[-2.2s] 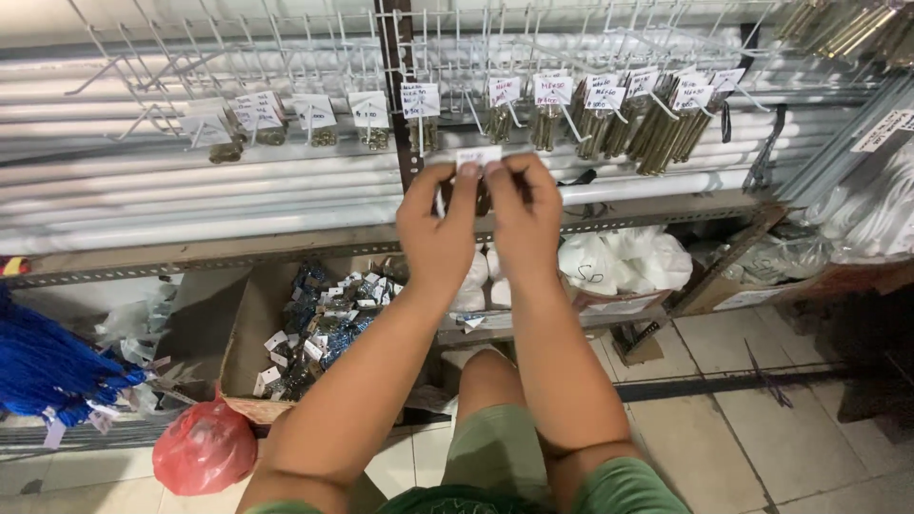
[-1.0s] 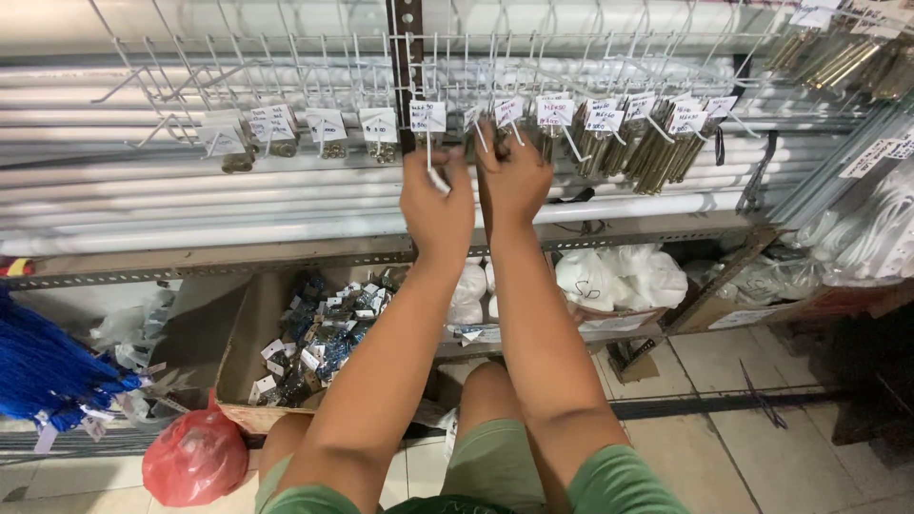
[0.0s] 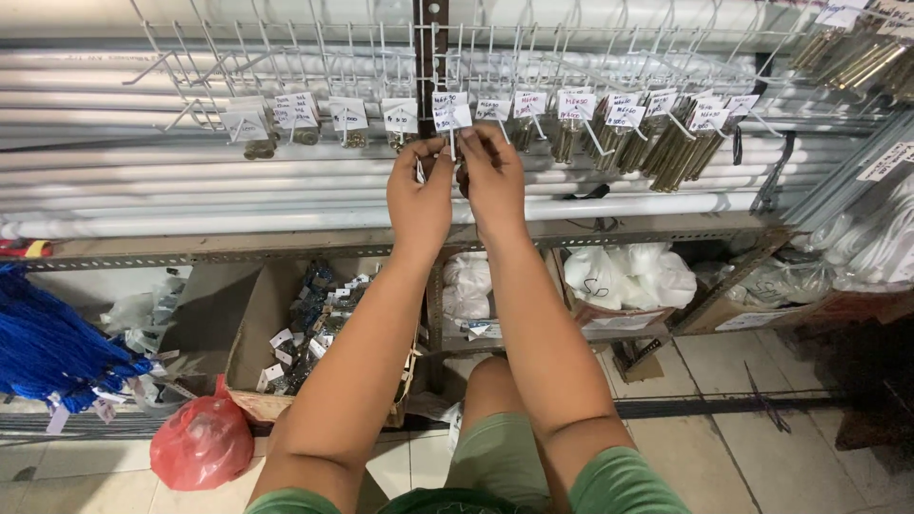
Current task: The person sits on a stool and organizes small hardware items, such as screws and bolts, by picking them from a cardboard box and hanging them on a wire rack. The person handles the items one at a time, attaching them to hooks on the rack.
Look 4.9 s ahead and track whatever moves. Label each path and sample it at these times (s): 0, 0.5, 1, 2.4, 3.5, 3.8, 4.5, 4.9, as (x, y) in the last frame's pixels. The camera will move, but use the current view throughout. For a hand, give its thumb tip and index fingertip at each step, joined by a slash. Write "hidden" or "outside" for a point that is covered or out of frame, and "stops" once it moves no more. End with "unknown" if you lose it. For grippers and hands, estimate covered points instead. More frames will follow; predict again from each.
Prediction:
bolt packet with white label: (451, 120) (455, 163) (504, 162) (490, 118) stops
bolt packet with white label: hidden (447, 111) (447, 111) (447, 111) (451, 112) (451, 142) (508, 167) (503, 150)
left hand: (440, 148)/(445, 145) (436, 163)/(443, 172) (487, 156)/(492, 171) (445, 142)/(447, 141) (443, 114)/(444, 124) (440, 135)/(444, 141) (491, 153)/(501, 167) (484, 139)/(491, 150)
right hand: (469, 134)/(462, 136) (474, 161)/(471, 169) (516, 164)/(513, 175) (495, 140)/(508, 160) (468, 119)/(463, 124) (468, 133)/(462, 142) (526, 159)/(524, 166) (517, 141)/(514, 154)

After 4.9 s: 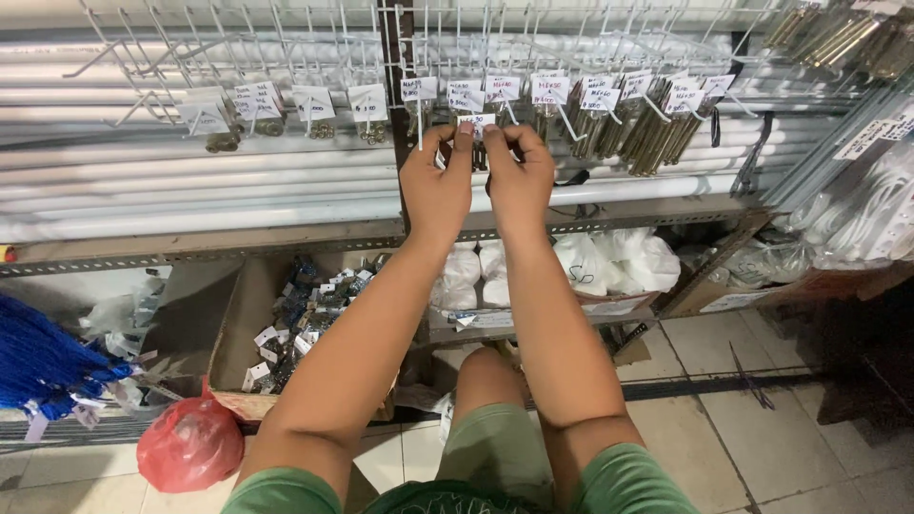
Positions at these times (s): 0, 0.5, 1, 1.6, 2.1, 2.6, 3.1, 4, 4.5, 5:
bolt packet with white label: (477, 137) (463, 101) (470, 100) (470, 100) (470, 100) (470, 100) hidden hidden hidden hidden
bolt packet with white label: (418, 99) (418, 99) (426, 95) (433, 128) (452, 162) (481, 135) (467, 94) hidden hidden hidden
left hand: (459, 126)/(468, 137) (433, 113)/(430, 119) (414, 109)/(411, 95) (413, 125)/(423, 129) (439, 163)/(440, 162) (465, 125)/(466, 138) (452, 95)/(457, 112) (374, 357)/(384, 370) (375, 393)/(373, 377) (365, 397)/(363, 388)
right hand: (494, 128)/(492, 141) (472, 115)/(483, 138) (436, 118)/(448, 92) (451, 129)/(437, 140) (468, 163)/(461, 174) (498, 124)/(490, 139) (475, 102)/(489, 117) (398, 401)/(397, 383) (396, 394)/(395, 390) (385, 404)/(388, 402)

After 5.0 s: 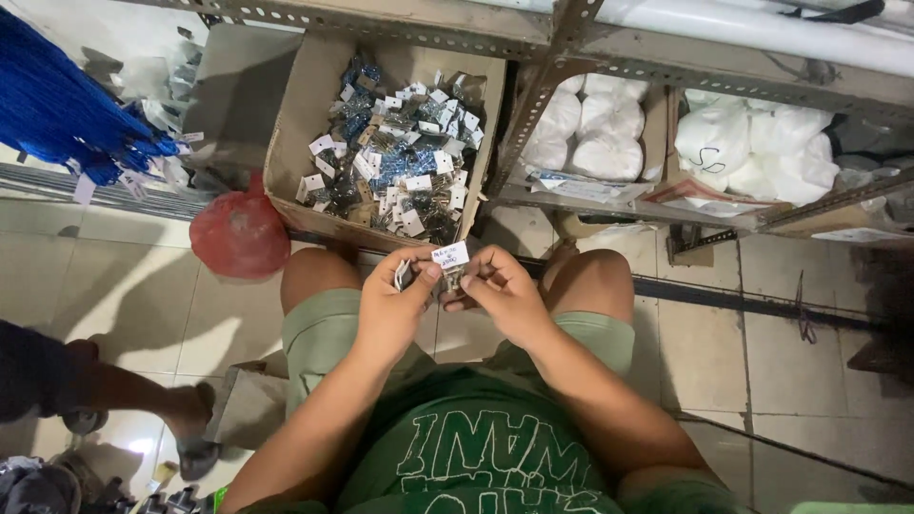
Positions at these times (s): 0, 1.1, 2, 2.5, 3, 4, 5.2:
short bolt packet with white label: (451, 266) (460, 254) (492, 261) (500, 280) (551, 248) outside outside
small clear packet with white tag: (403, 274) (423, 268) (437, 285) (446, 280) (485, 243) outside outside
left hand: (438, 265)/(436, 252) (459, 269)/(455, 254) (484, 296)/(468, 270) (482, 290)/(485, 273) (529, 251)/(532, 238) outside outside
right hand: (459, 277)/(461, 275) (475, 252)/(478, 248) (511, 257)/(514, 250) (518, 285)/(518, 279) (566, 243)/(569, 236) outside outside

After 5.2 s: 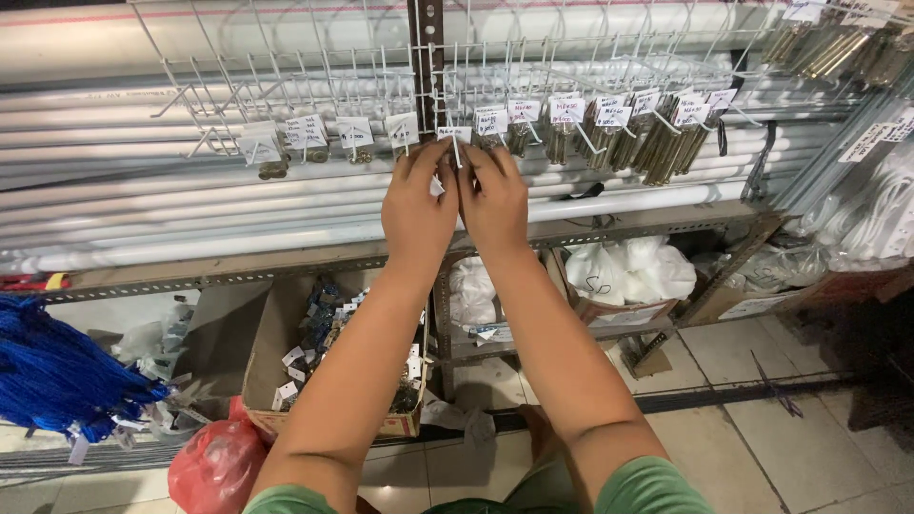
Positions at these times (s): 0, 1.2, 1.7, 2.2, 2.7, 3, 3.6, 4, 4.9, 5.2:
short bolt packet with white label: (454, 141) (435, 116) stops
small hardware packet with white price tag: hidden (436, 318) (436, 327) (436, 329) (396, 344) (384, 335) (391, 347) (390, 347) (373, 228) (396, 206)
small clear packet with white tag: (436, 186) hidden hidden (402, 331) (350, 369) (343, 358) (354, 366) (354, 367) (335, 258) (365, 235)
left hand: (444, 161)/(446, 143) (432, 330)/(430, 314) (433, 333)/(427, 328) (389, 330)/(392, 332) (379, 350)/(372, 346) (369, 338)/(368, 333) (377, 354)/(378, 341) (380, 358)/(377, 349) (358, 235)/(347, 213) (381, 217)/(380, 206)
right hand: (466, 156)/(459, 149) (447, 312)/(447, 315) (452, 317)/(454, 312) (445, 314)/(446, 318) (409, 330)/(413, 330) (393, 329)/(401, 319) (405, 348)/(397, 330) (406, 351)/(398, 331) (392, 233)/(387, 217) (413, 207)/(409, 192)

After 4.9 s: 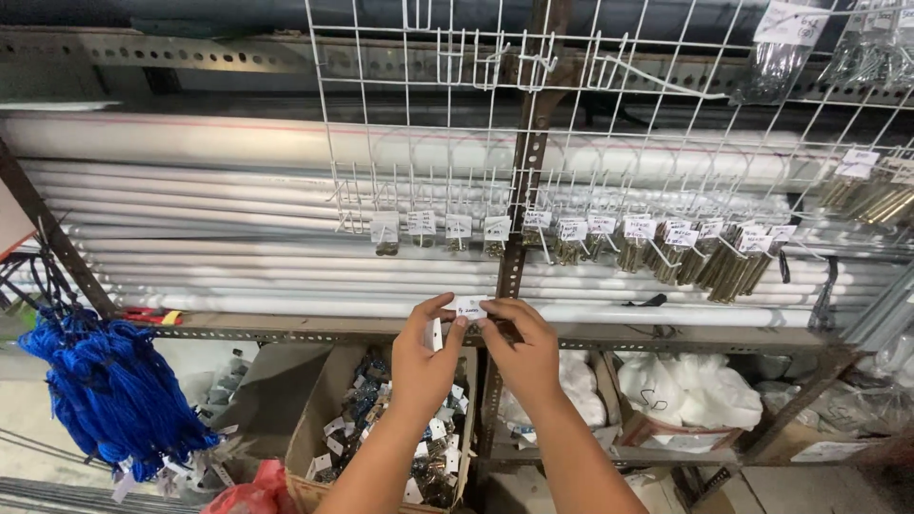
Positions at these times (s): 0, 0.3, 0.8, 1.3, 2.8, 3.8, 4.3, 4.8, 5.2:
small hardware packet with white price tag: (470, 313) (494, 298) (485, 297) (462, 250) hidden hidden hidden (436, 224) (436, 224)
small clear packet with white tag: (436, 334) (462, 318) (449, 319) (438, 283) (469, 469) (480, 513) (475, 480) (398, 335) (387, 288)
left hand: (460, 317)/(450, 298) (480, 304)/(478, 295) (467, 301)/(472, 286) (451, 264)/(454, 242) (467, 474)/(467, 462) (479, 499)/(479, 508) (469, 478)/(467, 472) (384, 341)/(385, 339) (372, 299)/(368, 280)
right hand: (484, 320)/(482, 305) (504, 300)/(503, 286) (483, 301)/(483, 284) (472, 257)/(471, 240) (480, 455)/(477, 446) (493, 491)/(486, 478) (487, 473)/(490, 458) (410, 336)/(405, 325) (395, 303)/(391, 276)

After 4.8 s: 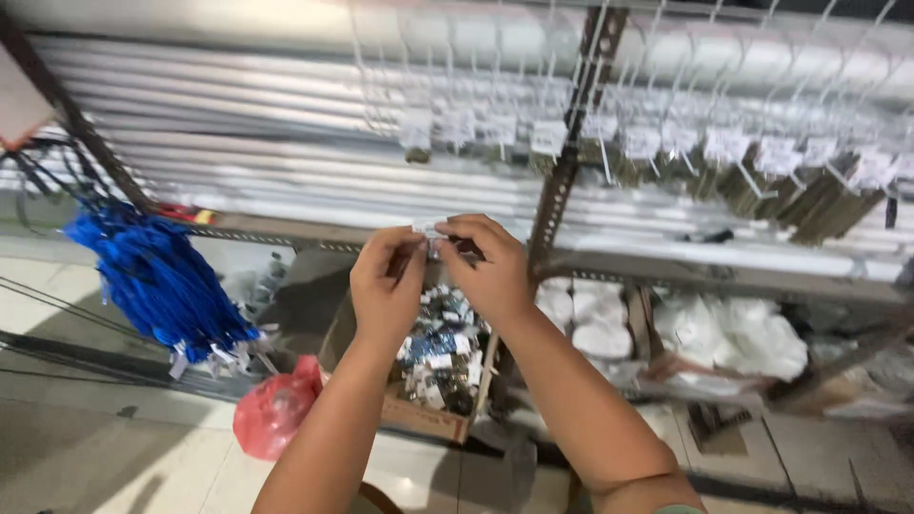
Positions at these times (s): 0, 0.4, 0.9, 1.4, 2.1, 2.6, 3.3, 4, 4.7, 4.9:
small clear packet with white tag: (430, 234) (421, 182) (388, 123) (386, 101) (395, 97) (381, 97) hidden hidden hidden hidden
cardboard box of hardware packets: (414, 350) (414, 350) (414, 350) (414, 350) (414, 350) (417, 314) (435, 303) (420, 304) stops
left hand: (415, 241)/(417, 239) (405, 193)/(401, 170) (362, 127)/(363, 107) (365, 108)/(360, 83) (394, 93)/(381, 74) (407, 283)/(398, 276) (411, 367)/(406, 362) (396, 339)/(394, 335) stops
right hand: (444, 238)/(440, 226) (430, 200)/(428, 168) (392, 134)/(391, 97) (387, 121)/(385, 78) (399, 217)/(397, 197) (484, 370)/(482, 362) (481, 370)/(478, 356) (450, 350)/(449, 349) (453, 380)/(447, 376) (450, 370)/(452, 368)

